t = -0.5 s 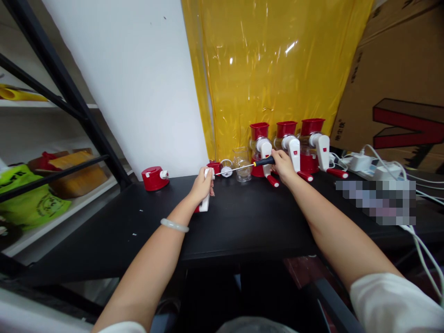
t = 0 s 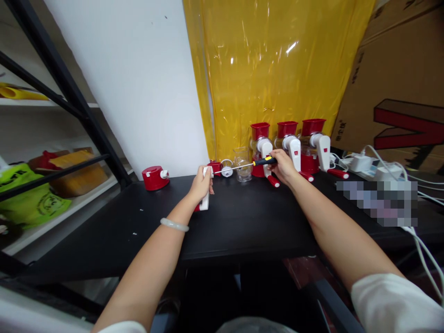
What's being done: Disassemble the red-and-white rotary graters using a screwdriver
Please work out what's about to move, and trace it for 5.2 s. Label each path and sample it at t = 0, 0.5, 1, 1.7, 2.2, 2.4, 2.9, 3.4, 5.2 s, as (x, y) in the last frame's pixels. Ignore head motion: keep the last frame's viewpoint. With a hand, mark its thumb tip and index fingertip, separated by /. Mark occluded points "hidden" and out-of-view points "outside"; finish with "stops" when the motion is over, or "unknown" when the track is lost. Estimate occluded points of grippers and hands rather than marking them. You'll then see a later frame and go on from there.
left hand: (210, 168)/(210, 171) (209, 167)/(210, 171) (210, 167)/(211, 171) (207, 165)/(207, 169) (206, 164)/(208, 169) (207, 164)/(208, 168) (205, 162)/(209, 168) (195, 167)/(204, 161) (205, 164)/(206, 168)

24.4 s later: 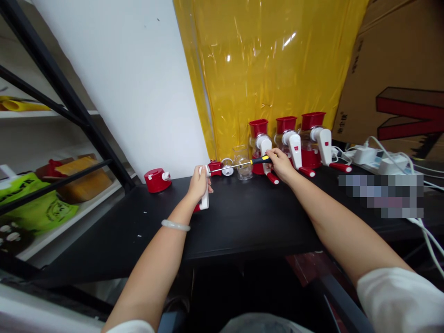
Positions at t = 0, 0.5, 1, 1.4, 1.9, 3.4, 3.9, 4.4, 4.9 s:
black and yellow screwdriver: (250, 163) (252, 162) (253, 163) (252, 166) (253, 166) (259, 172) (262, 168) (264, 166) (257, 168)
white crank handle with red grip: (204, 190) (206, 191) (207, 193) (207, 196) (207, 197) (209, 201) (206, 209) stops
left hand: (205, 166)/(207, 171) (208, 167)/(210, 172) (211, 169)/(210, 173) (212, 171)/(212, 178) (212, 171)/(213, 178) (221, 181)/(219, 188) (230, 187)/(227, 185) (229, 188)/(227, 190) (229, 188)/(227, 183)
right hand: (266, 150)/(269, 157) (270, 148)/(270, 154) (271, 151)/(272, 153) (271, 149)/(272, 157) (272, 148)/(272, 156) (278, 153)/(277, 158) (283, 151)/(281, 155) (286, 150)/(284, 154) (262, 158)/(263, 161)

